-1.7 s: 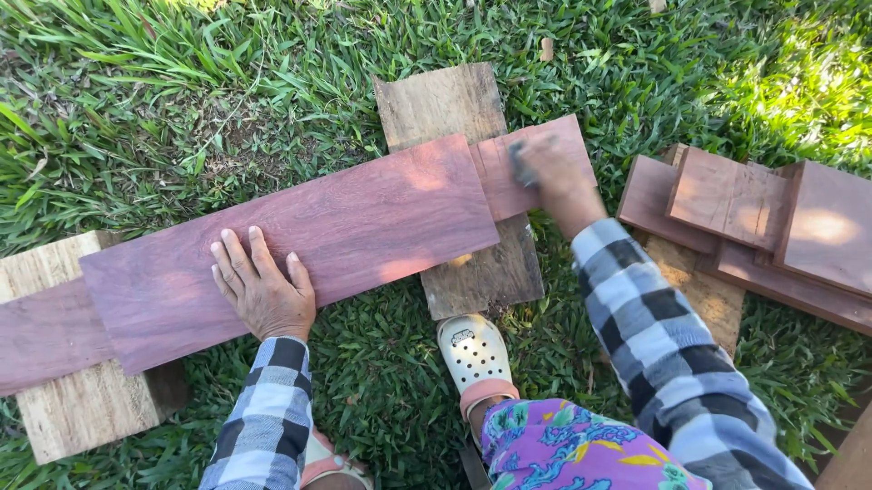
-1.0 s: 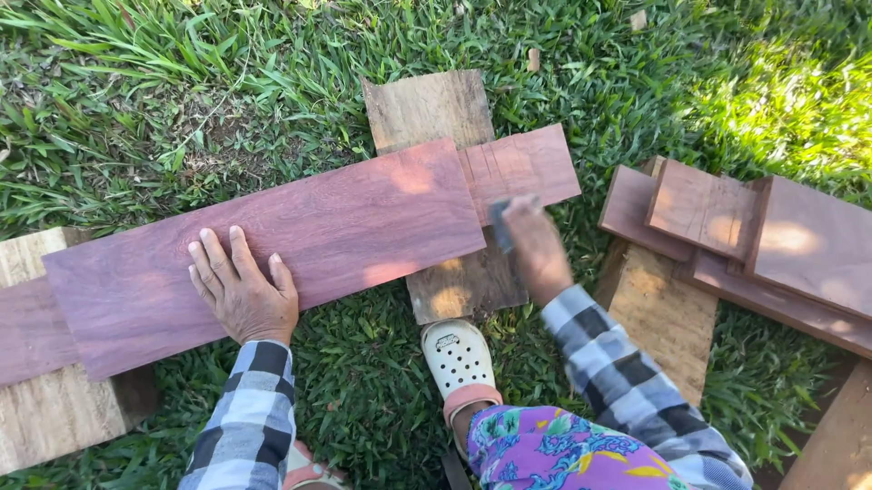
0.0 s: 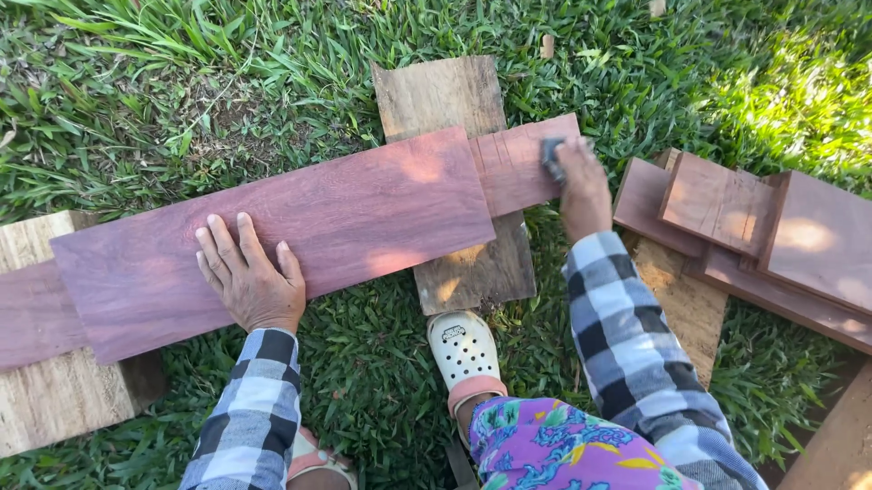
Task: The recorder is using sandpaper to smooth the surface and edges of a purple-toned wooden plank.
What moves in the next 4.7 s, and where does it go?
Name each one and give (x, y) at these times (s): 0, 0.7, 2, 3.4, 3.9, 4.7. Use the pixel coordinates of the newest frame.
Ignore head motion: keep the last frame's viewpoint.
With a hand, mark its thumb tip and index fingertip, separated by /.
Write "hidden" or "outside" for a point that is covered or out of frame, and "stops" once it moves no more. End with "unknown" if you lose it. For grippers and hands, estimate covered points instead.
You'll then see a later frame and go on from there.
dark folded sandpaper: (552, 158) (488, 167) (504, 210) (532, 188) (493, 187) (497, 200)
right hand: (563, 180)/(541, 157) (506, 184)/(485, 160) (516, 226)/(498, 204) (563, 202)/(550, 182) (509, 203)/(501, 181) (490, 198)/(486, 195)

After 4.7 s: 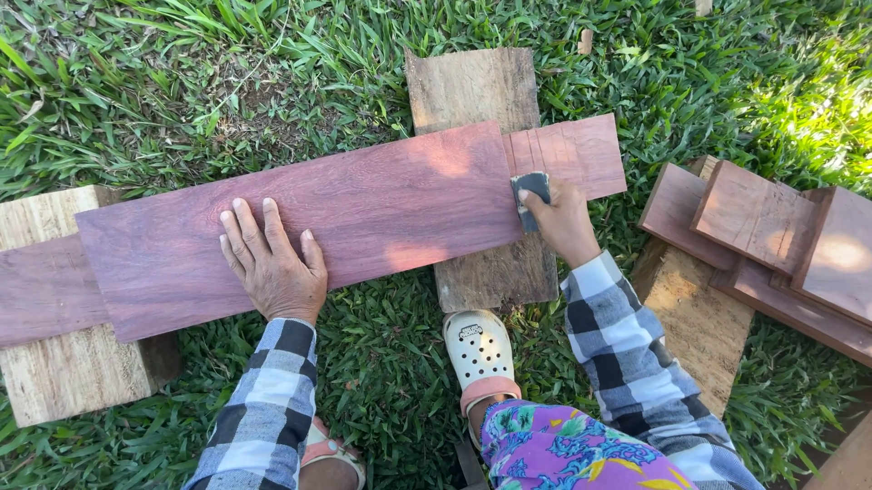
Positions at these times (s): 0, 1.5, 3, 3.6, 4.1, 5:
dark folded sandpaper: (530, 196) (519, 175) (573, 209) (540, 190) (535, 190) (536, 178)
right hand: (523, 194)/(519, 190) (516, 165)/(514, 163) (586, 193)/(573, 190) (536, 192)/(536, 179) (536, 189)/(533, 186) (530, 186)/(539, 187)

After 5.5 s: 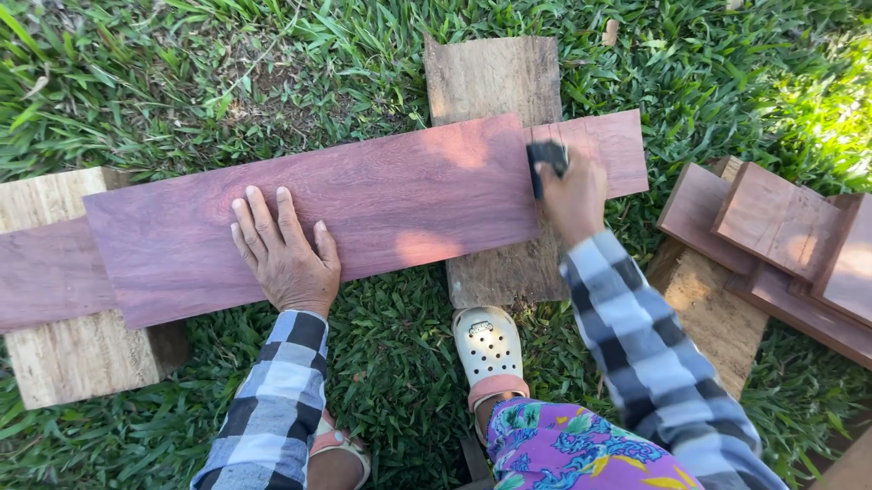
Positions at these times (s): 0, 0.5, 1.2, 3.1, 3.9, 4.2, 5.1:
dark folded sandpaper: (546, 163) (547, 165) (655, 141) hidden (523, 154) (512, 128) (527, 121)
left hand: (319, 223)/(280, 189) (319, 224)/(281, 189) (313, 223)/(275, 187) (139, 302)/(174, 288) (415, 195)/(385, 155) (406, 196)/(375, 157) (402, 197)/(372, 157)
right hand: (543, 169)/(552, 164) (543, 166)/(550, 159) (659, 151)/(666, 129) (594, 158)/(591, 158) (548, 177)/(547, 139) (539, 149)/(535, 114) (548, 139)/(537, 116)

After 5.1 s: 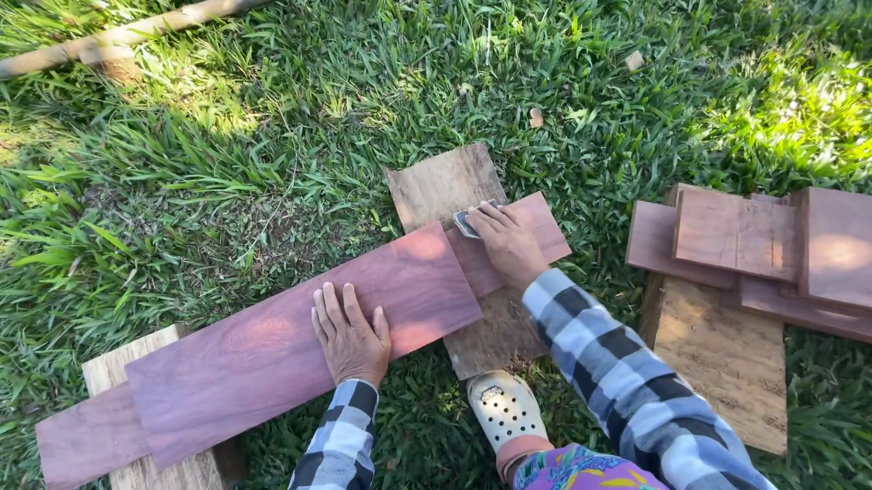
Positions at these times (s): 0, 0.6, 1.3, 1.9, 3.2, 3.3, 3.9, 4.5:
dark folded sandpaper: (467, 222) (516, 208) (453, 231) (500, 204) (548, 244) (526, 261) (524, 267) (573, 267)
right hand: (489, 230)/(474, 216) (527, 213)/(511, 199) (474, 232)/(465, 225) (514, 212)/(500, 201) (551, 272)/(535, 247) (553, 271)/(540, 245) (543, 284)/(529, 259) (579, 274)/(575, 247)

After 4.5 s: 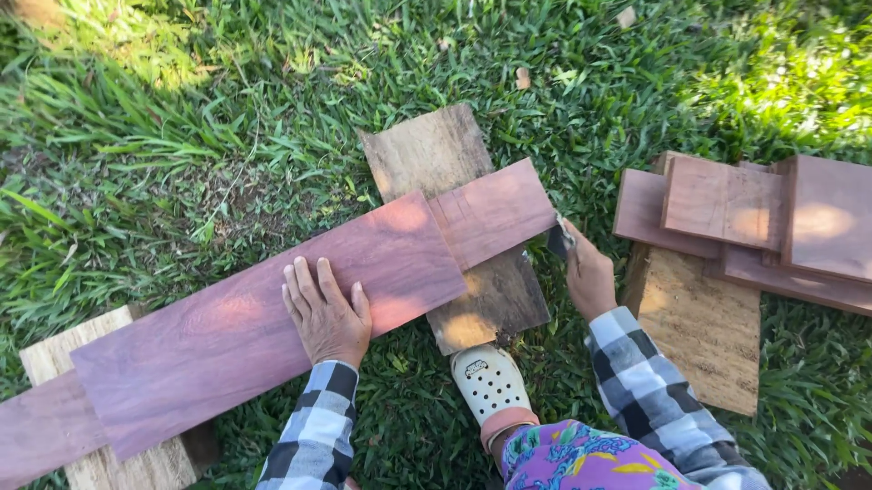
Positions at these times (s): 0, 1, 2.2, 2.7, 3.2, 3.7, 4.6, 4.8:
dark folded sandpaper: (560, 238) (558, 216) (560, 218) (534, 204) (548, 215) (560, 198) (553, 214) (535, 197)
right hand: (567, 245)/(562, 218) (561, 203)/(548, 205) (567, 225)/(572, 192) (543, 204)/(544, 190) (556, 225)/(549, 203) (561, 200)/(557, 181) (546, 220)/(550, 201) (534, 201)/(539, 174)

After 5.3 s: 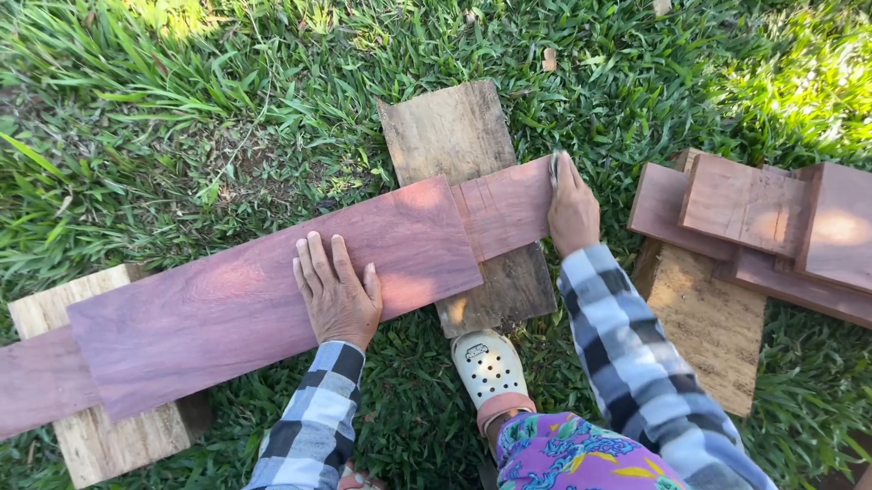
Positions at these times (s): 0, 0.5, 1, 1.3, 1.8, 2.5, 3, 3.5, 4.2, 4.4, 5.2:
dark folded sandpaper: (555, 170) (557, 166) (542, 178) (544, 224) (537, 224) (528, 208) (568, 211) (557, 207) (582, 198) (513, 196) (578, 183)
right hand: (557, 178)/(566, 154) (558, 178)/(563, 153) (549, 192)/(548, 165) (550, 242)/(538, 212) (546, 243)/(530, 214) (537, 227)/(523, 199) (590, 190)/(582, 179) (560, 193)/(583, 151) (592, 207)/(601, 169) (530, 208)/(523, 192) (585, 180)/(584, 167)

